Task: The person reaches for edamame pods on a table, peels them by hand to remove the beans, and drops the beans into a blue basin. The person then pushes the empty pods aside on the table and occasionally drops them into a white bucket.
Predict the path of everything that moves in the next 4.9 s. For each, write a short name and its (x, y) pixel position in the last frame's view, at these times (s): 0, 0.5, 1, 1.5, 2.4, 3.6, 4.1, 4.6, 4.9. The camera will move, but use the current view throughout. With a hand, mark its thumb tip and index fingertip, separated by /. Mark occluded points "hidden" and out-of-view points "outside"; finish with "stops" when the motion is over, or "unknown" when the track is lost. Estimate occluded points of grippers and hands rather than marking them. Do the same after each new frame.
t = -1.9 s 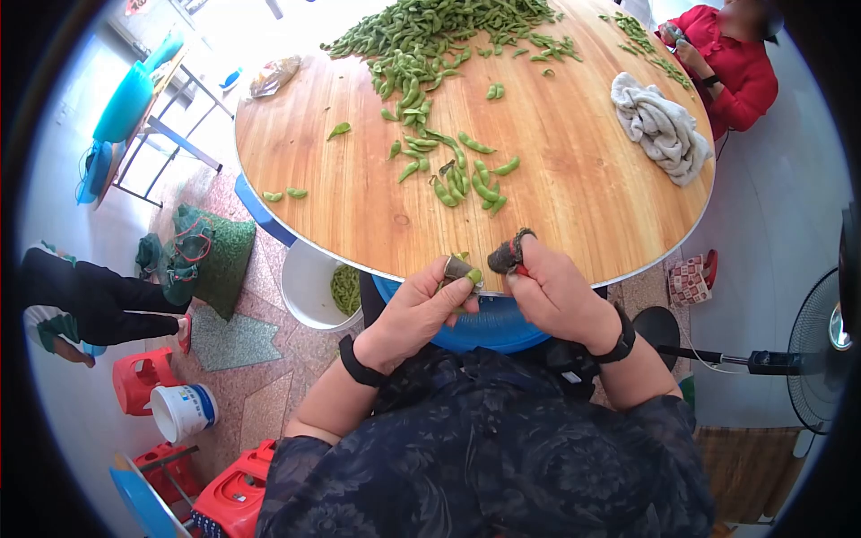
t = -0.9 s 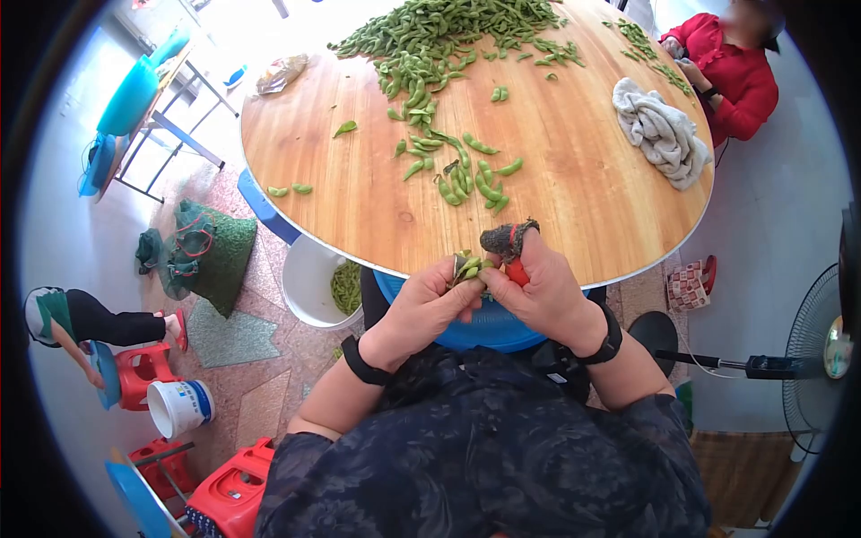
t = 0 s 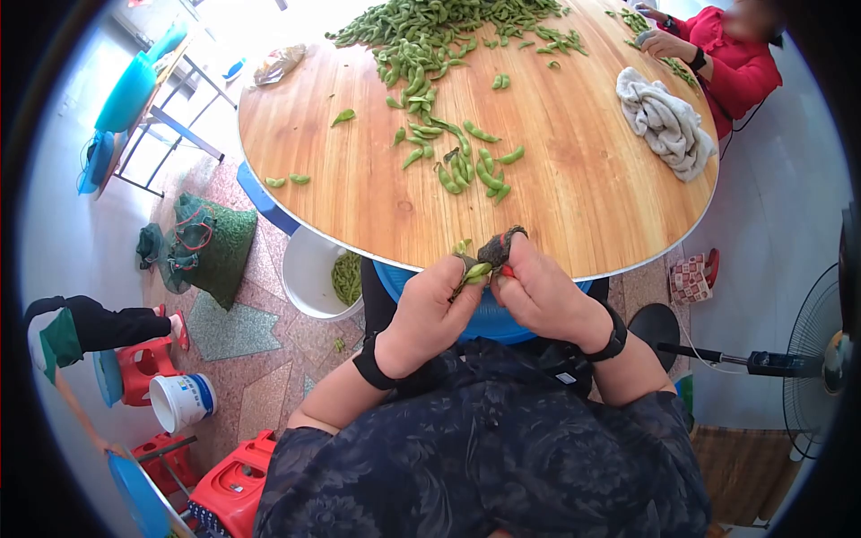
small red-handled knife: (507, 272) hidden hidden hidden (507, 289) hidden hidden (549, 293) (581, 294)
handful of green edamame pods: (475, 272) (484, 277) (480, 291) (472, 302) (488, 287) (487, 285) (509, 291) (473, 255) hidden
left hand: (482, 281)/(471, 284) (483, 284)/(486, 300) (478, 304)/(457, 314) (471, 315)/(454, 339) (483, 303)/(477, 297) (480, 290)/(480, 311) (513, 301)/(516, 326) (451, 261)/(443, 246) (493, 263)/(499, 227)
right hand: (505, 279)/(501, 263) (504, 292)/(497, 285) (499, 300)/(509, 291) (496, 313)/(506, 304) (503, 297)/(507, 288) (503, 307)/(497, 299) (524, 295)/(514, 294) (527, 301)/(547, 289) (559, 297)/(570, 275)

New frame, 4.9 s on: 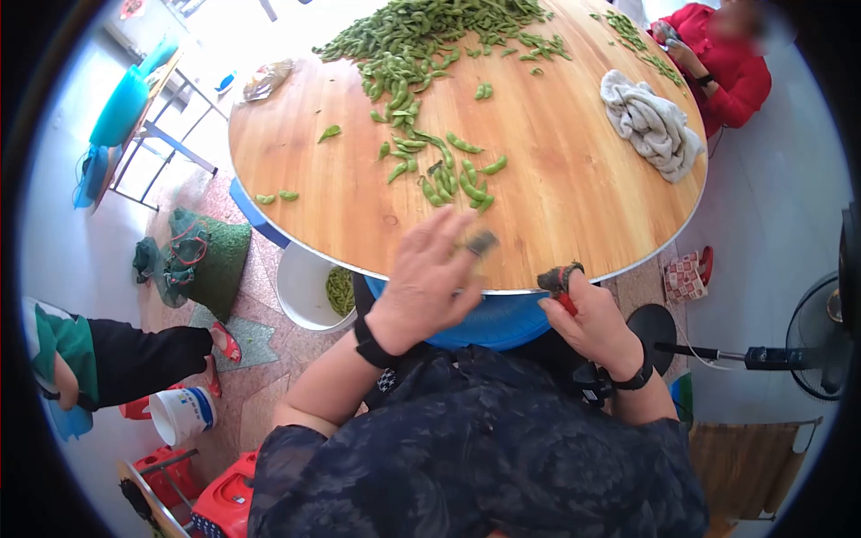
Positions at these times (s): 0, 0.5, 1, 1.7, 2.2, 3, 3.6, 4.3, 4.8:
small red-handled knife: (565, 301) (542, 229) (501, 212) (526, 294) (522, 306) (505, 321) (489, 304) hidden hidden
green edamame pod: (484, 204) (484, 204) (479, 206) (482, 257) (482, 265) (472, 274) (463, 309) (461, 315) (460, 320)
left hand: (476, 274)/(480, 239) (311, 262)/(305, 252) (397, 265)/(387, 229) (473, 271)/(474, 285) (473, 282)/(461, 279) (462, 285)/(454, 301) (453, 316)/(448, 324) (448, 340)/(443, 342) (456, 327)/(449, 324)
right hand: (543, 305)/(554, 283) (530, 233)/(538, 215) (494, 214)/(495, 192) (505, 264)/(498, 267) (497, 275)/(486, 273) (480, 275)/(477, 283) (469, 311)/(475, 292) (455, 335)/(452, 316) (453, 332)/(446, 308)

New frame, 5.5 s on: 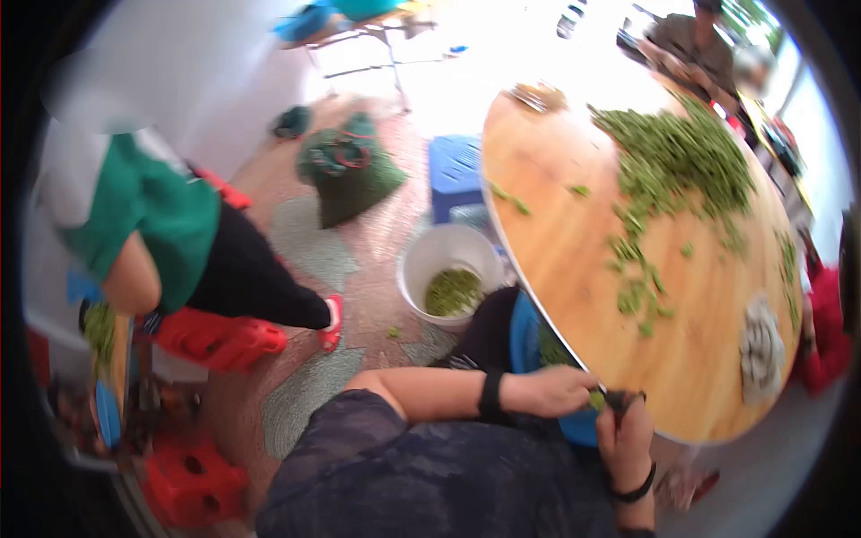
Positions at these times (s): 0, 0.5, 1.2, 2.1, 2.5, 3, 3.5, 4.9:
small red-handled knife: hidden (639, 405) hidden hidden (627, 388) hidden hidden (628, 423)
green edamame pod: (596, 399) (613, 396) hidden hidden hidden hidden hidden hidden
green edamame pod: (648, 324) (648, 324) (649, 325) (606, 374) (606, 374) (601, 388) (609, 381) hidden
curved green edamame pod: (667, 312) (667, 312) (667, 312) (667, 312) (667, 312) (667, 312) (667, 312) (607, 371)
left hand: (582, 394)/(591, 394) (576, 407)/(561, 403) (474, 286)/(480, 279) (606, 371)/(601, 385) (602, 380)/(591, 382) (605, 383)/(593, 394) (609, 383)/(598, 382) (605, 383)/(595, 396)
right hand: (608, 408)/(611, 399) (624, 398)/(633, 386) (649, 335)/(656, 325) (636, 389)/(643, 375) (621, 393)/(623, 388) (614, 395)/(617, 387) (624, 399)/(634, 391) (635, 395)/(630, 388)

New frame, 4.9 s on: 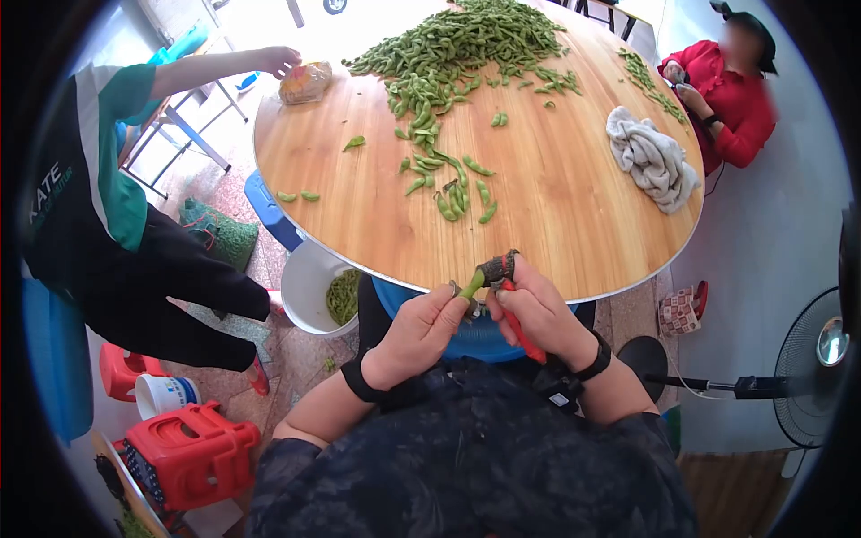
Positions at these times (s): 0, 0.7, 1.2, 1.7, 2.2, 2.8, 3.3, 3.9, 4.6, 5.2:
small red-handled knife: (517, 323) (518, 335) (493, 302) (521, 356) (524, 350) (529, 343) (531, 347) (514, 310) (544, 351) (534, 337)
curved green edamame pod: (472, 284) (473, 296) (470, 299) (474, 320) (473, 309) (483, 305) (491, 293) (493, 302) (499, 304) (497, 292)
left hand: (461, 301)/(466, 318) (464, 313)/(457, 323) (468, 311)/(460, 312) (463, 317)/(461, 334) (484, 321)/(468, 318) (481, 311)/(485, 328) (485, 314)/(477, 327) (486, 319)/(468, 322) (493, 313)/(494, 332) (489, 303)/(499, 321)
right hand: (502, 292)/(492, 288) (500, 305)/(490, 304) (487, 304)/(489, 300) (483, 324)/(477, 321) (487, 314)/(496, 306) (501, 296)/(500, 300) (513, 294)/(510, 293) (507, 316)/(512, 312) (510, 309)/(502, 310) (507, 286)/(501, 298)

